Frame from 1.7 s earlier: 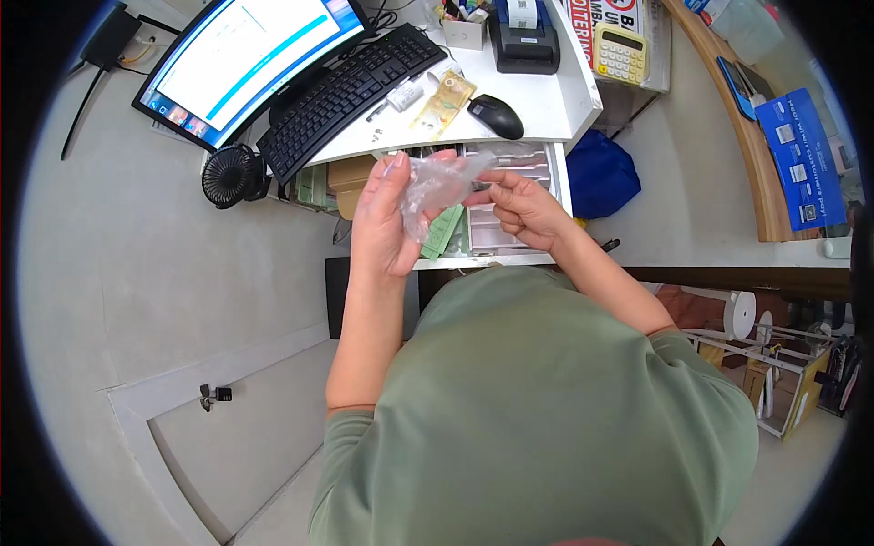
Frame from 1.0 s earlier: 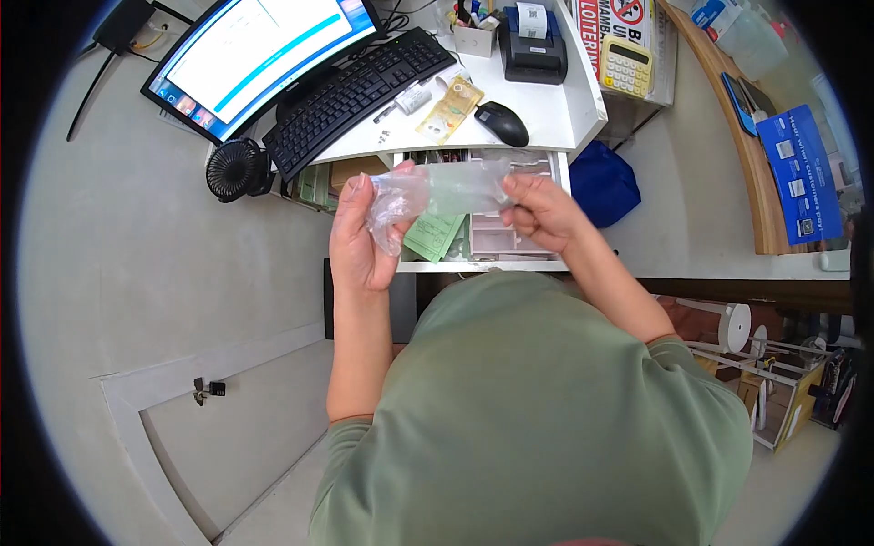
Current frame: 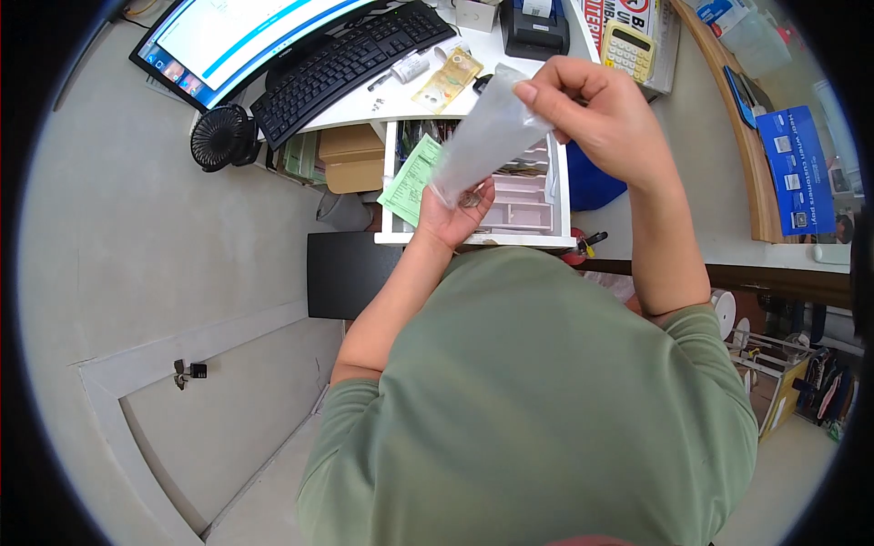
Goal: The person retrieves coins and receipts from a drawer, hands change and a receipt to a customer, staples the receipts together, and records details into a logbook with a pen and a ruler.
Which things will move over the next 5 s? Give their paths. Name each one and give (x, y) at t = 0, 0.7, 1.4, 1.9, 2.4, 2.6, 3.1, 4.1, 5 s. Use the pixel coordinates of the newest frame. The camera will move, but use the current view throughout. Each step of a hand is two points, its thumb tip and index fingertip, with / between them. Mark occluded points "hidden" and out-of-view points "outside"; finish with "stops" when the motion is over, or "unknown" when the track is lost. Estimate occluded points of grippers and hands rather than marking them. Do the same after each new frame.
clear plastic bag: (485, 136) (534, 204) (538, 176) stops
handful of silver and gold coins: (468, 199) (444, 180) (459, 200) (453, 199) (462, 196) (462, 197) (460, 191) (457, 178) (457, 199)
left hand: (451, 165)/(475, 162) (422, 159)/(450, 146) (381, 164)/(469, 162) (385, 168)/(463, 168) (397, 162)/(472, 163) (402, 163)/(471, 168) (449, 186)/(452, 177) (430, 166)/(461, 155) (454, 170)/(464, 164)
right hand: (521, 92)/(537, 114) (533, 214)/(546, 211) (479, 189)/(479, 173) (529, 150)/(505, 148) (539, 155)/(511, 142) (541, 147)/(513, 141) (562, 140)/(538, 134) (554, 127)/(527, 124) (481, 167)/(468, 148)

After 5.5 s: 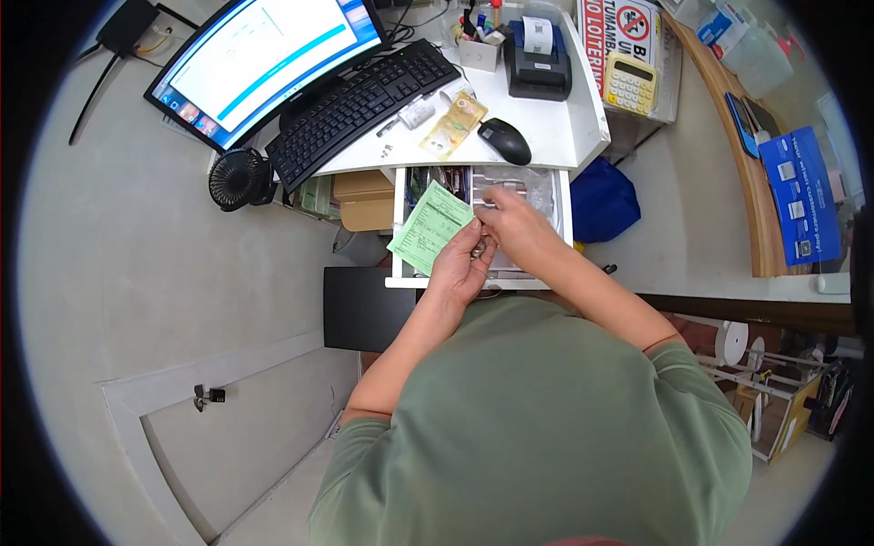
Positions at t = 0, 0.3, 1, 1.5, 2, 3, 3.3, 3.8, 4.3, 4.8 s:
handful of silver and gold coins: (477, 250) (478, 243) (423, 227) (419, 231) (408, 247) (438, 236) (477, 235) (552, 285) (588, 306) (578, 302)
left hand: (475, 222)/(477, 215) (479, 216)/(487, 216) (411, 202)/(422, 198) (409, 209)/(416, 203) (399, 220)/(409, 217) (438, 210)/(447, 205) (482, 207)/(492, 203) (558, 262)/(562, 256) (598, 286)/(601, 280) (589, 285)/(592, 279)
right hand: (491, 228)/(483, 215) (598, 234)/(598, 220) (552, 312)/(557, 313) (563, 331)/(561, 328) (571, 333)/(571, 333) (554, 348)/(556, 349) (556, 356)/(555, 357) (574, 369)/(571, 368) (600, 392)/(594, 395) (676, 384)/(670, 374)

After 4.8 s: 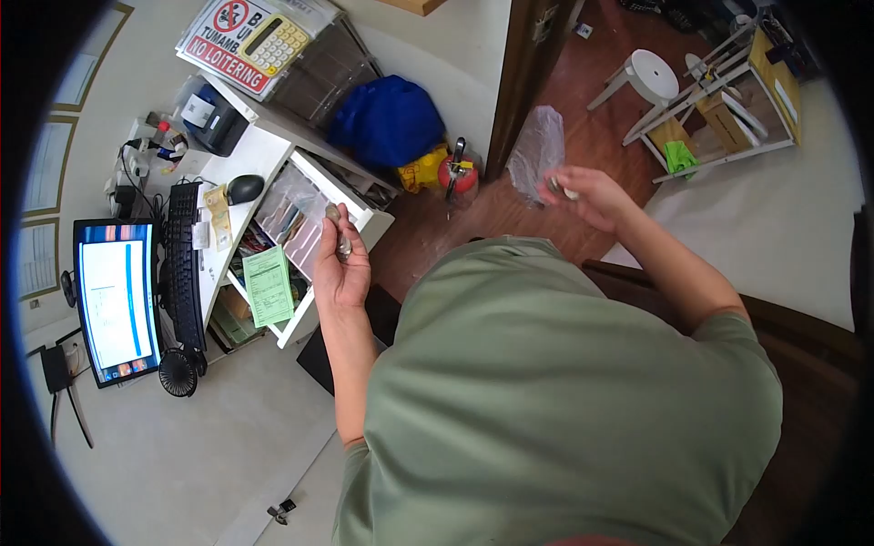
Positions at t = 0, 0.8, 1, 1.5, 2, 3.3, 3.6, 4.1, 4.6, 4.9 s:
handful of silver and gold coins: (341, 239) (325, 258) (326, 267) (316, 280) (289, 296) (232, 323) (248, 321) (250, 297) hidden hidden
handful of silver coins: (563, 188) (497, 188) (459, 181) (357, 214) (399, 197) hidden hidden hidden hidden hidden
left hand: (327, 222)/(336, 211) (307, 246)/(315, 231) (306, 255)/(314, 241) (298, 278)/(306, 259) (279, 298)/(280, 279) (219, 331)/(222, 306) (232, 316)/(235, 295) (235, 290)/(239, 275) (218, 303)/(225, 296) (201, 267)/(205, 272)
right hand: (561, 178)/(547, 176) (492, 163)/(476, 178) (457, 164)/(437, 171) (347, 184)/(334, 209) (379, 179)/(383, 192) (268, 270)/(277, 258) (236, 308)/(229, 297) (219, 284)/(212, 277) (206, 159)/(209, 151) (191, 201)/(191, 189)

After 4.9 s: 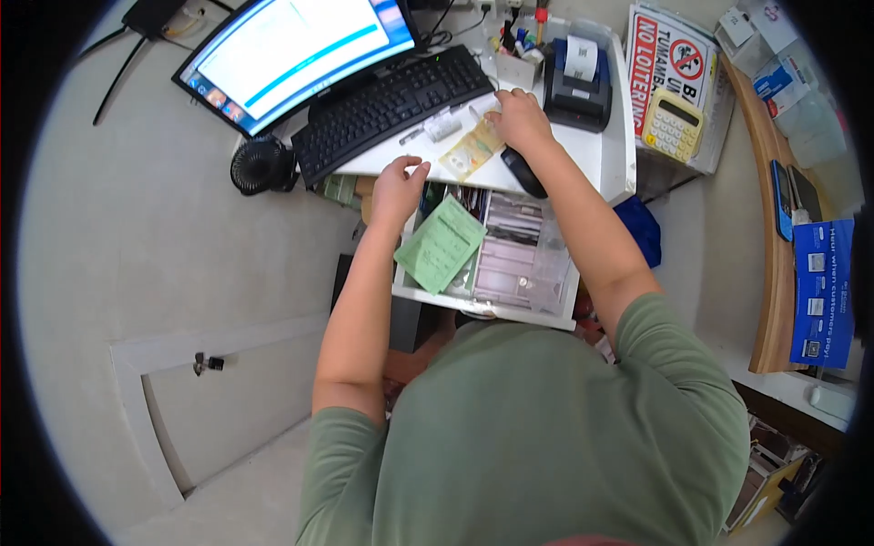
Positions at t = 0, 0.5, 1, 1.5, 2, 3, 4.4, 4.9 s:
green paper slip: (441, 244) (441, 244) (441, 244) (441, 244) (441, 244) (431, 246) (668, 435) (733, 445)
yellow banknote: (472, 149) (472, 149) (472, 149) (472, 149) (455, 163) (475, 260) (666, 452) (723, 460)
white QR code receipt: (442, 126) (442, 126) (442, 126) (449, 120) (394, 164) (351, 303) (555, 299) (733, 435)
white QR code receipt: (580, 57) (580, 59) (570, 68) (475, 85) (467, 163) (466, 253) (698, 441) (747, 459)
left hand: (425, 165)/(415, 166) (541, 107)/(554, 84) (500, 96)/(498, 93) (447, 134)/(433, 125) (385, 170)/(392, 178) (349, 310)/(346, 309) (551, 298)/(546, 299) (735, 435)/(734, 432)
right hand: (490, 108)/(500, 98) (577, 52)/(579, 25) (571, 81)/(567, 68) (492, 105)/(487, 104) (473, 159)/(473, 149) (470, 249)/(462, 238) (693, 456)/(693, 447) (738, 465)/(740, 457)

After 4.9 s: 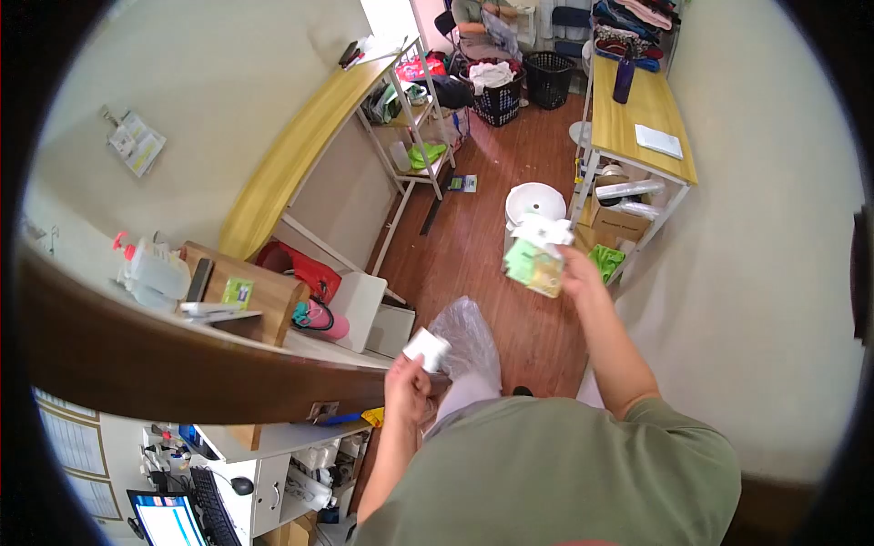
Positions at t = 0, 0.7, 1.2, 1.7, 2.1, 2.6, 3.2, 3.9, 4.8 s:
handful of silver and gold coins: hidden (437, 101) (365, 77) (373, 58) (369, 64) (385, 52) (382, 57) (379, 62) (373, 65)
green paper slip: (523, 262) (507, 148) (396, 34) (367, 57) stops
yellow banknote: (545, 274) (522, 148) (411, 28) (379, 48) stops
white QR code receipt: (427, 349) (444, 86) (362, 64) (366, 51) (361, 58) (372, 47) (370, 51) (367, 57) (362, 58)
white QR code receipt: (541, 233) (513, 122) (395, 16) (362, 50) stops
small white receipt stub: hidden hidden (407, 17) (367, 47) (366, 38) (359, 46) (356, 40) (357, 47) hidden
left hand: (418, 354)/(421, 350) (434, 89)/(440, 90) (354, 70)/(357, 69) (363, 56)/(363, 56) (358, 62)/(359, 63) (372, 49)/(372, 52) (370, 54)/(370, 57) (366, 60)/(366, 62) (361, 63)/(362, 63)
right hand: (555, 243)/(546, 240) (527, 124)/(526, 127) (406, 17)/(404, 19) (367, 46)/(365, 45) (368, 36)/(363, 36) (359, 42)/(350, 44) (360, 37)/(354, 41) (359, 45)/(354, 46) (387, 49)/(372, 48)

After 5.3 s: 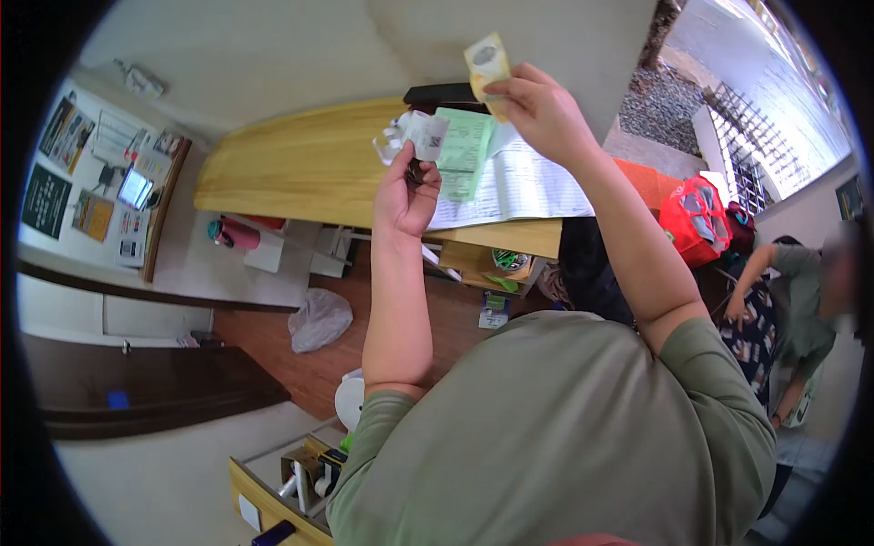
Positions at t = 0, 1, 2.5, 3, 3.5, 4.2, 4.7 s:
handful of silver and gold coins: (415, 172) (521, 149) hidden hidden hidden hidden hidden
yellow banknote: (489, 74) (719, 186) (588, 59) (586, 61) (588, 59) (570, 87) (527, 152)
white QR code receipt: (426, 136) (727, 206) (596, 72) (596, 73) (595, 71) (651, 63) (576, 177)
left hand: (407, 144)/(414, 140) (512, 118)/(524, 114) outside outside outside outside (533, 163)/(556, 187)
right hand: (501, 105)/(493, 94) (737, 201)/(731, 198) (599, 71)/(595, 71) (597, 72)/(594, 71) (598, 70)/(594, 69) (660, 62)/(655, 60) (578, 178)/(575, 170)

